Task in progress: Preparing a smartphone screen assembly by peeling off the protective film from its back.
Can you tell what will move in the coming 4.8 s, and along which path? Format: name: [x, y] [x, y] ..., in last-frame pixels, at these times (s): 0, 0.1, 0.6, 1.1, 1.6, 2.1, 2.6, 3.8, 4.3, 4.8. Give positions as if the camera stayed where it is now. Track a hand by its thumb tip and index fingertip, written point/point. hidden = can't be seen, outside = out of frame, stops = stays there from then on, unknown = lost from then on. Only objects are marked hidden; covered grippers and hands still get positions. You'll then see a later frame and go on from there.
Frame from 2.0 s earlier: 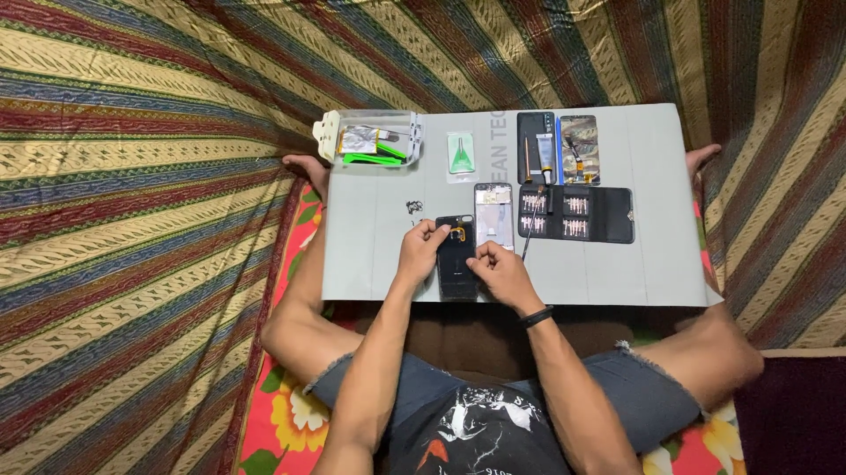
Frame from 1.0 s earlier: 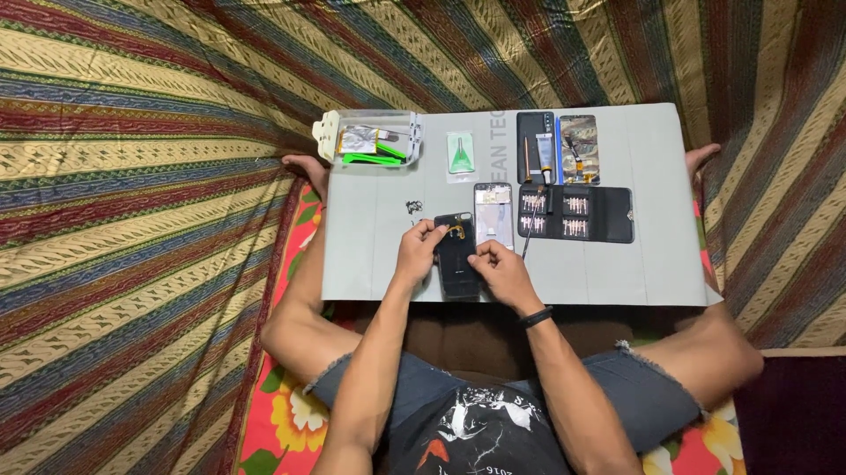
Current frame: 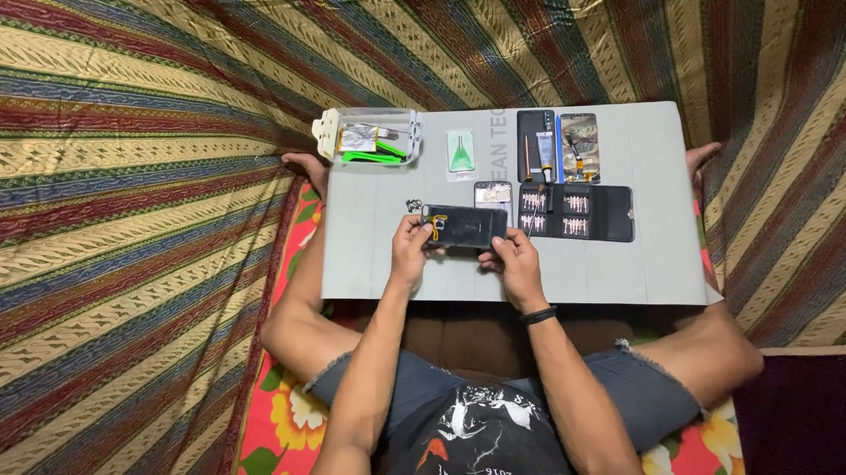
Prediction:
left hand: [428, 225]/[428, 222] [430, 227]/[428, 223] [422, 224]/[421, 213] [422, 224]/[422, 213] [421, 226]/[430, 231] [433, 217]/[448, 234] [435, 217]/[454, 234] [419, 217]/[444, 230] stops

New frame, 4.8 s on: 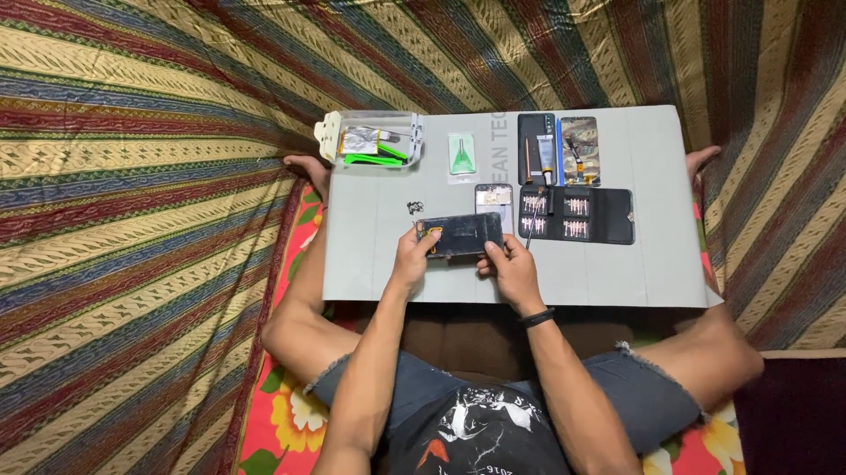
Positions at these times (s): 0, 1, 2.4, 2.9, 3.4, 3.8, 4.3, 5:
black smartphone screen assembly with orange flex cable: [460, 235] [462, 233] [470, 248] [467, 255] [467, 255] [465, 256] [458, 238] [457, 234]
left hand: [441, 232]/[442, 230] [434, 228]/[440, 231] [457, 246]/[450, 260] [456, 248]/[455, 249] [455, 249]/[454, 249] [458, 247]/[456, 243] [445, 232]/[436, 222] [439, 231]/[432, 224]
right hand: [489, 244]/[485, 241] [491, 243]/[486, 242] [481, 251]/[481, 241] [479, 253]/[477, 247] [479, 253]/[479, 249] [477, 255]/[475, 250] [475, 259]/[473, 255] [482, 246]/[481, 241]

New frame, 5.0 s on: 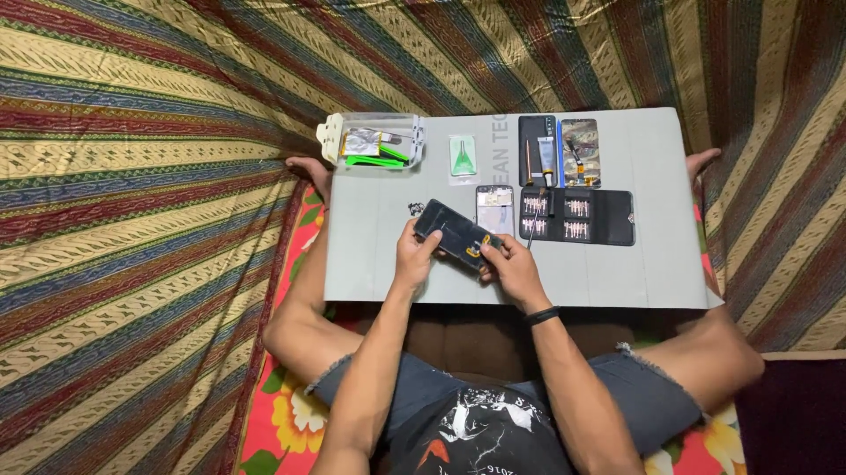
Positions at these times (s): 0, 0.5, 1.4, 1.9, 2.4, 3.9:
left hand: [440, 232]/[433, 225] [448, 232]/[439, 235] [445, 234]/[438, 246] [447, 232]/[439, 239] stops

